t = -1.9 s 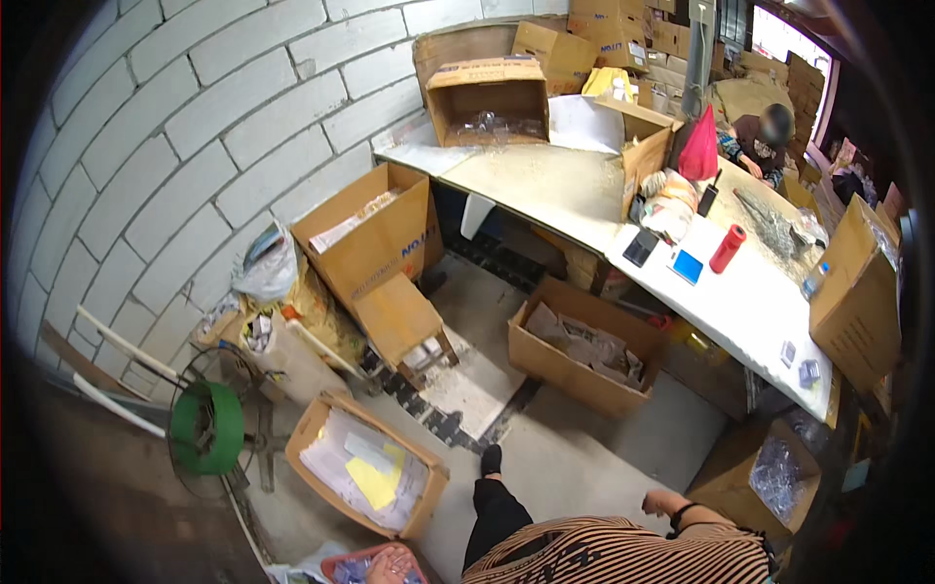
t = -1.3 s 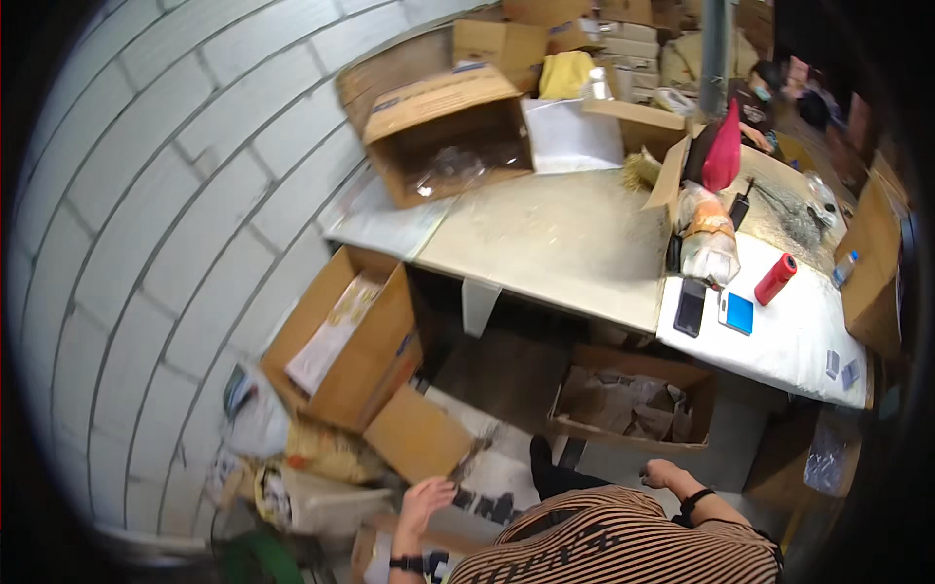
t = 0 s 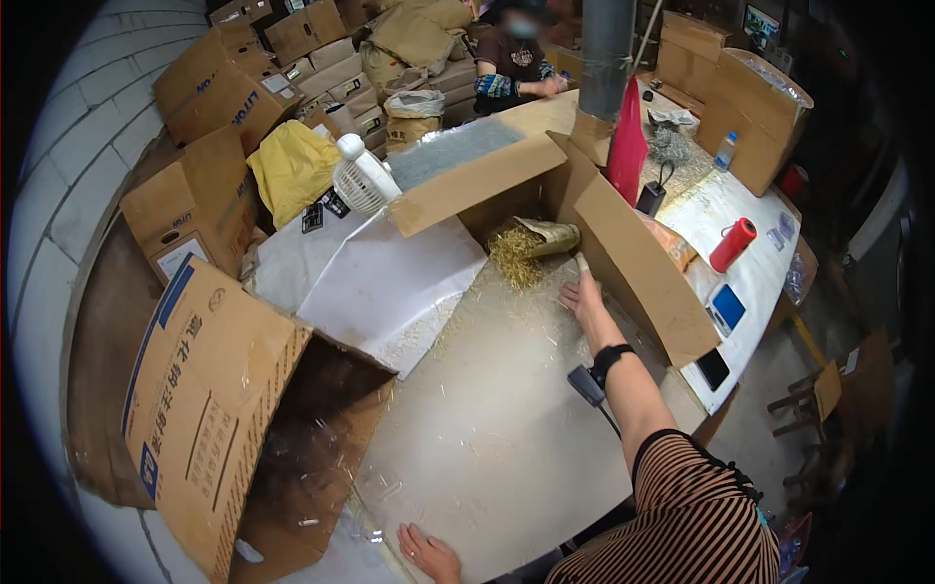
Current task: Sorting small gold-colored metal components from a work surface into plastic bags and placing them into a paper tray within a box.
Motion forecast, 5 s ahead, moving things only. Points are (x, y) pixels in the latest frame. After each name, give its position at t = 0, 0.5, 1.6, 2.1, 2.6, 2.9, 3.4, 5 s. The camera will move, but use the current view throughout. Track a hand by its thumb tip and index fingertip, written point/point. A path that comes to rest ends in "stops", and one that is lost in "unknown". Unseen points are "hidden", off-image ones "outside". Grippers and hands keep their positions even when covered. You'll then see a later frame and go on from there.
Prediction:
shiny metal scoop: (548, 237) (529, 260) (525, 415) (519, 353) (519, 346) (527, 361) (518, 420) (554, 349)
bunch of gold metal pins: (514, 255) (502, 267) (485, 438) (475, 367) (473, 364) (488, 359) (491, 391) (528, 312)
right hand: (578, 256)/(574, 273) (541, 271)/(543, 260) (535, 417)/(532, 404) (531, 350)/(532, 337) (528, 349)/(525, 341) (540, 358)/(535, 346) (523, 401)/(514, 398) (573, 333)/(567, 327)

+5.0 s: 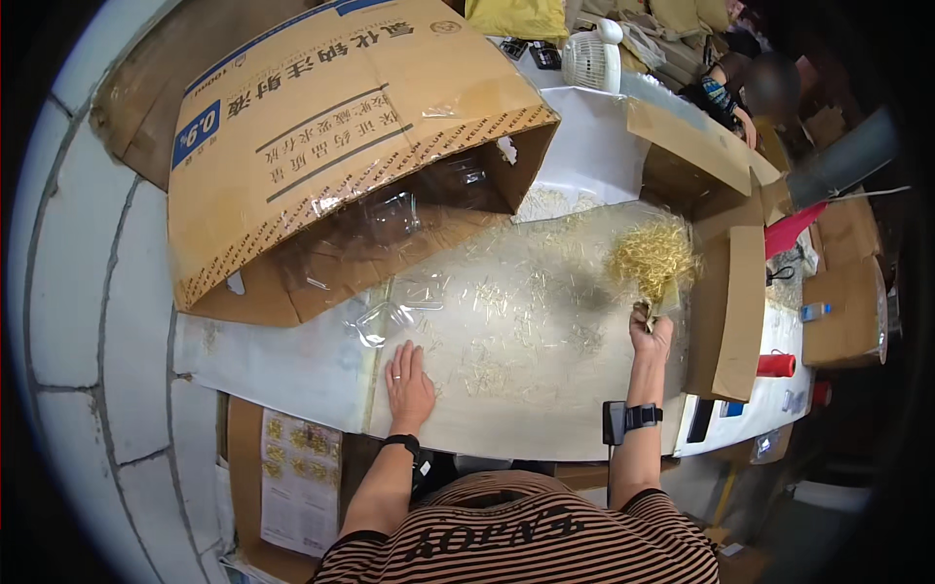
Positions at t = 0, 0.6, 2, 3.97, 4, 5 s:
shiny metal scoop: (652, 296) (652, 299) (663, 351) (694, 270) (696, 271) (678, 367)
bunch of gold metal pins: (653, 255) (614, 285) (647, 319) (664, 251) (667, 252) (644, 339)
left hand: (422, 377)/(417, 350) (409, 378)/(402, 352) (375, 389)/(361, 371) (359, 377)/(332, 364) stops
right hand: (657, 300)/(656, 292) (645, 313)/(645, 304) (662, 340)/(661, 330) (693, 268)/(697, 265) (693, 267)/(697, 264) (672, 365)/(676, 355)

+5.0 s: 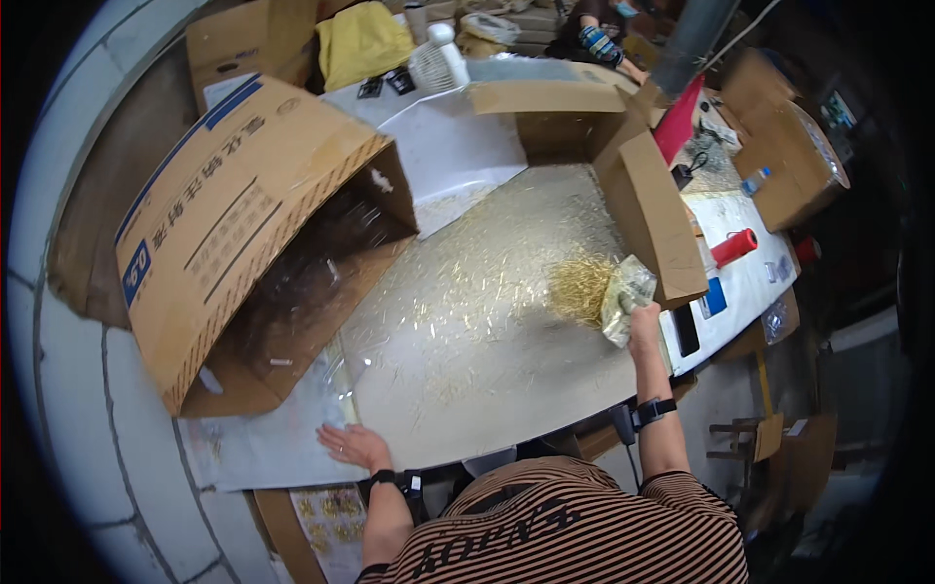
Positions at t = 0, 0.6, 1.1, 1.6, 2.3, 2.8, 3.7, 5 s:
shiny metal scoop: (627, 296) (596, 322) (493, 339) (472, 325) (504, 310) (438, 345) (614, 317) (583, 301)
bunch of gold metal pins: (581, 288) (565, 301) (483, 311) (445, 315) (493, 274) (398, 334) (575, 321) (551, 304)
right hand: (619, 297)/(619, 287) (595, 317)/(583, 310) (494, 323)/(484, 325) (469, 327)/(463, 333) (497, 298)/(497, 306) (433, 337)/(423, 348) (609, 320)/(610, 304) (577, 301)/(576, 290)

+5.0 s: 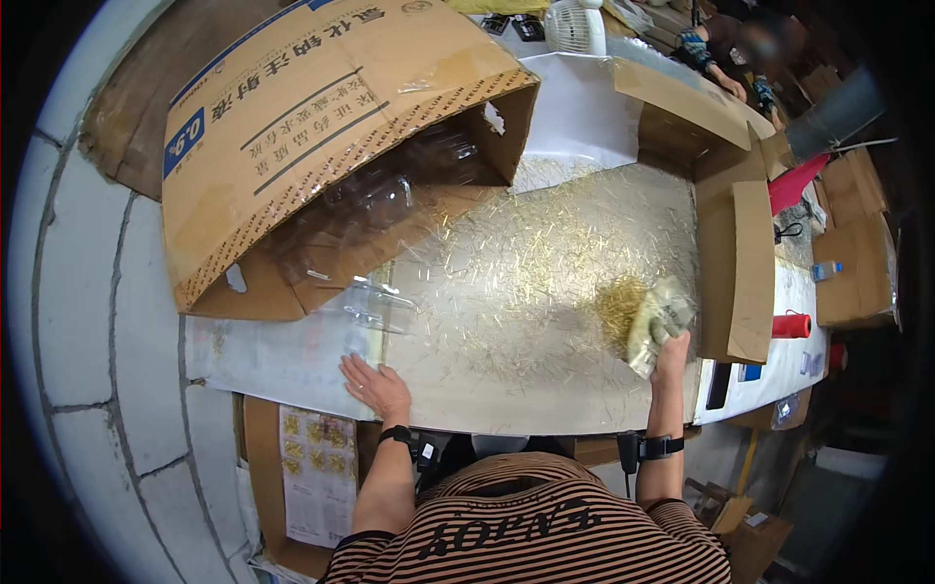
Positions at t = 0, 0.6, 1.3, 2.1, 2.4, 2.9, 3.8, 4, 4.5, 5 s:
shiny metal scoop: (659, 323) (663, 311) (681, 297) (685, 287) (685, 297) (709, 218) (686, 184) stops
bunch of gold metal pins: (621, 308) (623, 299) (648, 278) (655, 268) (667, 272) (682, 195) (557, 258) stops
right hand: (650, 318)/(653, 306) (658, 307)/(662, 293) (675, 295)/(674, 285) (676, 288)/(676, 275) (681, 291)/(683, 279) (705, 216)/(702, 207) (684, 397)/(699, 391) (648, 385)/(673, 380) (687, 361)/(703, 348) (600, 363)/(626, 346)

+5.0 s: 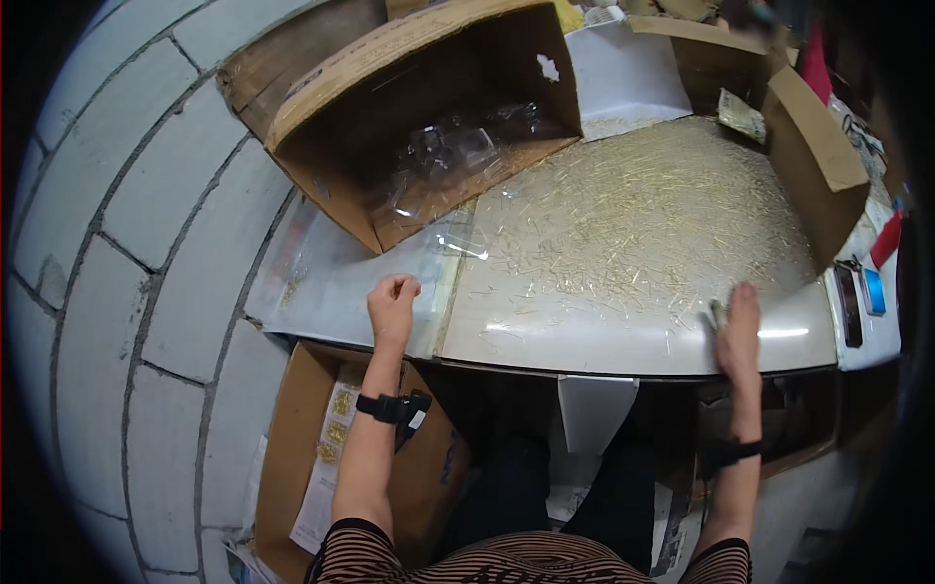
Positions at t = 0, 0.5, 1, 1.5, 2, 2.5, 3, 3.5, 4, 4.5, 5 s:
small clear plastic case: (463, 238) (479, 231) (514, 262) (516, 449) (578, 466) (584, 461) (566, 472) (562, 495) (553, 500) (555, 487) (547, 467)
left hand: (413, 279)/(414, 282) (472, 235)/(485, 200) (528, 247)/(525, 237) (487, 430)/(516, 423) (577, 431)/(595, 439) (580, 437)/(600, 445) (560, 442)/(581, 457) (568, 465)/(585, 467) (555, 475)/(573, 470) (549, 449)/(571, 446) (533, 443)/(557, 443)
right hand: (716, 307)/(740, 286) (679, 303)/(695, 267) (633, 310)/(638, 276) (636, 293)/(658, 257) (594, 349)/(598, 314) (657, 454)/(644, 427) (590, 490)/(575, 459) (589, 489)/(593, 458) (572, 502)/(564, 483) (561, 484)/(555, 450) (567, 490)/(560, 461)

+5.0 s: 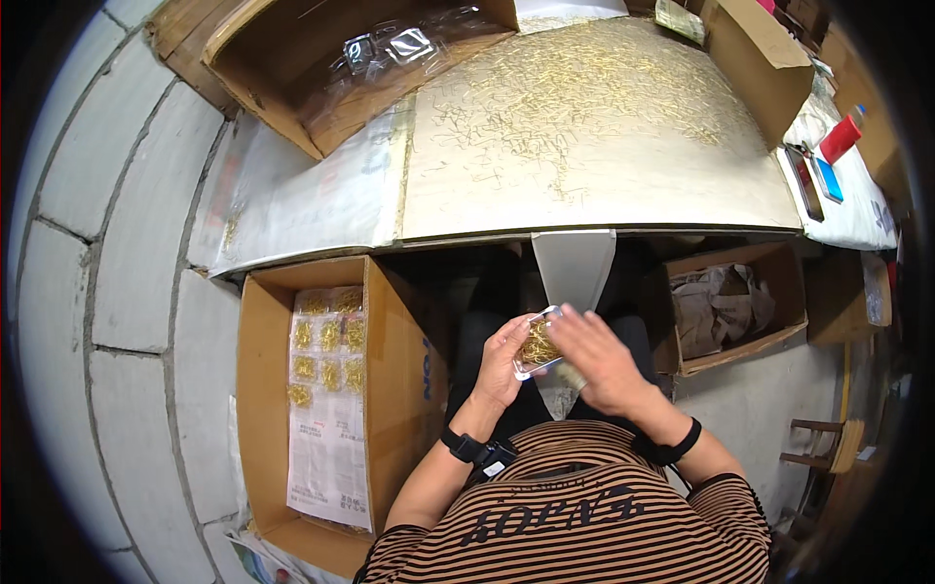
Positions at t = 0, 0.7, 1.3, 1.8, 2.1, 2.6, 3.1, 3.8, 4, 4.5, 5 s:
small clear plastic case: (538, 343) (558, 346) (569, 343) (558, 356) (559, 360) (564, 351) (575, 359) (560, 348) (553, 342) (547, 347) (565, 359)
left hand: (517, 319)/(541, 317) (538, 322)/(554, 324) (553, 312)/(572, 314) (548, 330)/(567, 337) (553, 332)/(568, 333) (549, 313)/(570, 313) (562, 342)/(578, 334) (550, 329)/(565, 316) (547, 331)/(564, 315) (538, 332)/(552, 312) (554, 345)/(568, 331)
right hand: (567, 361)/(554, 327) (566, 205)/(560, 175) (590, 282)/(576, 244) (626, 351)/(616, 335) (581, 355)/(574, 321) (587, 363)/(576, 335) (577, 321)/(571, 317) (579, 354)/(564, 314) (576, 348)/(561, 306) (562, 363)/(552, 317) (552, 327)/(545, 321)

